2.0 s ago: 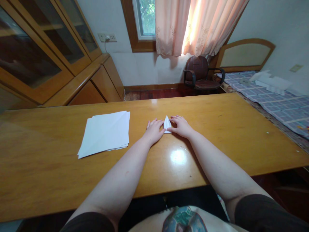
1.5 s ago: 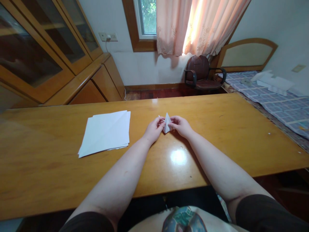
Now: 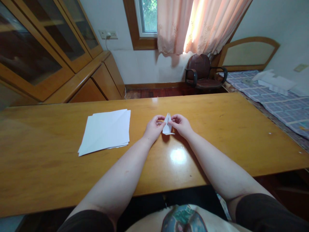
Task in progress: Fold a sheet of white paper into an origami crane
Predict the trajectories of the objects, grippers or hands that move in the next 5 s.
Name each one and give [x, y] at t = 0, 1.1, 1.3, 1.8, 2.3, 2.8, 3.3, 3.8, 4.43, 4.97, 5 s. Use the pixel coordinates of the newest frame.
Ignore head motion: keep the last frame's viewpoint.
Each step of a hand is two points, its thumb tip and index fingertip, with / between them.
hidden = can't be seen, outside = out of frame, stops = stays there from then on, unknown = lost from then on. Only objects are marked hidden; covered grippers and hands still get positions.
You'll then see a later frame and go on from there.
folded white paper crane: [168, 126] [166, 131] [167, 130] [167, 131] [165, 133] [167, 132] [167, 132] [171, 132] [170, 130] [169, 134] [169, 133]
left hand: [166, 123]/[165, 118] [165, 123]/[167, 121] [166, 123]/[167, 121] [168, 124]/[168, 123] [165, 122]/[166, 125] [165, 121]/[166, 124] [166, 122]/[165, 125] [168, 123]/[166, 123] [168, 123]/[167, 124] [165, 122]/[165, 121] [164, 122]/[164, 121]
right hand: [168, 123]/[170, 120] [167, 124]/[170, 126] [167, 123]/[171, 126] [168, 123]/[170, 125] [165, 125]/[168, 128] [166, 124]/[166, 125] [166, 125]/[167, 126] [169, 122]/[170, 121] [168, 123]/[169, 125] stops

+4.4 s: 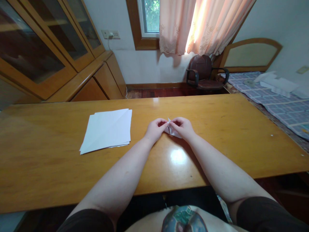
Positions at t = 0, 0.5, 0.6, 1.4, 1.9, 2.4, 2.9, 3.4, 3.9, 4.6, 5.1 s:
folded white paper crane: [171, 130] [170, 134] [170, 134] [171, 134] [173, 135] stops

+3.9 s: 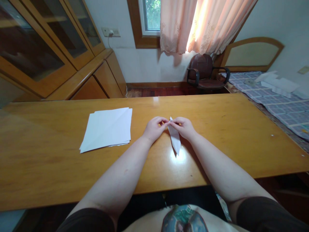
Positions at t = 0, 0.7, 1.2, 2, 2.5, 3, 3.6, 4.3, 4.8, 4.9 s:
folded white paper crane: [174, 135] [172, 137] [174, 136] [177, 135] [174, 135] [172, 130] [171, 131] [167, 130] stops

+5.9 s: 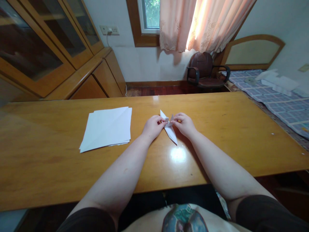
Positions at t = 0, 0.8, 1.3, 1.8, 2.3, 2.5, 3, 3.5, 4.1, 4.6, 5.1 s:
folded white paper crane: [168, 127] [167, 129] [163, 122] [164, 118] [166, 115] [165, 116] [169, 124] [171, 125] [172, 129] [171, 129] [170, 125]
left hand: [167, 123]/[165, 123] [162, 117]/[158, 112] [155, 113]/[155, 114] [158, 114]/[157, 115] [155, 113]/[150, 107] [162, 119]/[161, 113] [166, 122]/[167, 117] [163, 118]/[164, 112] [162, 118]/[163, 118] [162, 116]/[162, 119] [160, 115]/[162, 113]

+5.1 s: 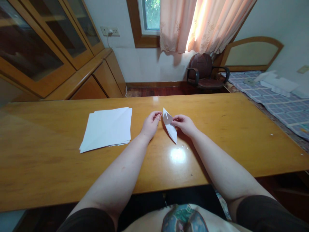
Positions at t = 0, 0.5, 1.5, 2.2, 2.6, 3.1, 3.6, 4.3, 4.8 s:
folded white paper crane: [169, 125] [171, 120] [170, 121] [166, 118] [169, 114] [171, 114] [168, 117] [168, 124] [171, 118]
left hand: [160, 115]/[162, 113] [167, 122]/[167, 115] [168, 123]/[169, 121] [163, 119]/[162, 112] [168, 122]/[164, 110] [169, 123]/[169, 116] [169, 121]/[166, 117] [169, 124]/[167, 116] [171, 125]/[167, 125]

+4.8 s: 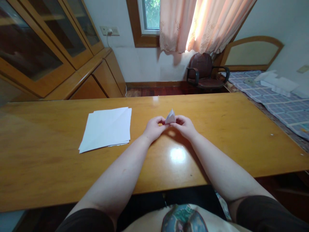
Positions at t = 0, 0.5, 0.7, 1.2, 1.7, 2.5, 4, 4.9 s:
folded white paper crane: [170, 118] [170, 124] [169, 127] [166, 126] [168, 123] [172, 128] stops
left hand: [170, 125]/[167, 125] [170, 123]/[167, 125] [168, 121]/[167, 123] [167, 120]/[163, 118] [167, 120]/[165, 117] [168, 123]/[168, 118] [167, 123]/[167, 123] [169, 122]/[168, 119]
right hand: [170, 124]/[170, 121] [170, 122]/[173, 128] [168, 124]/[172, 130] [170, 123]/[169, 120] [171, 122]/[174, 120] [170, 122]/[171, 122] stops

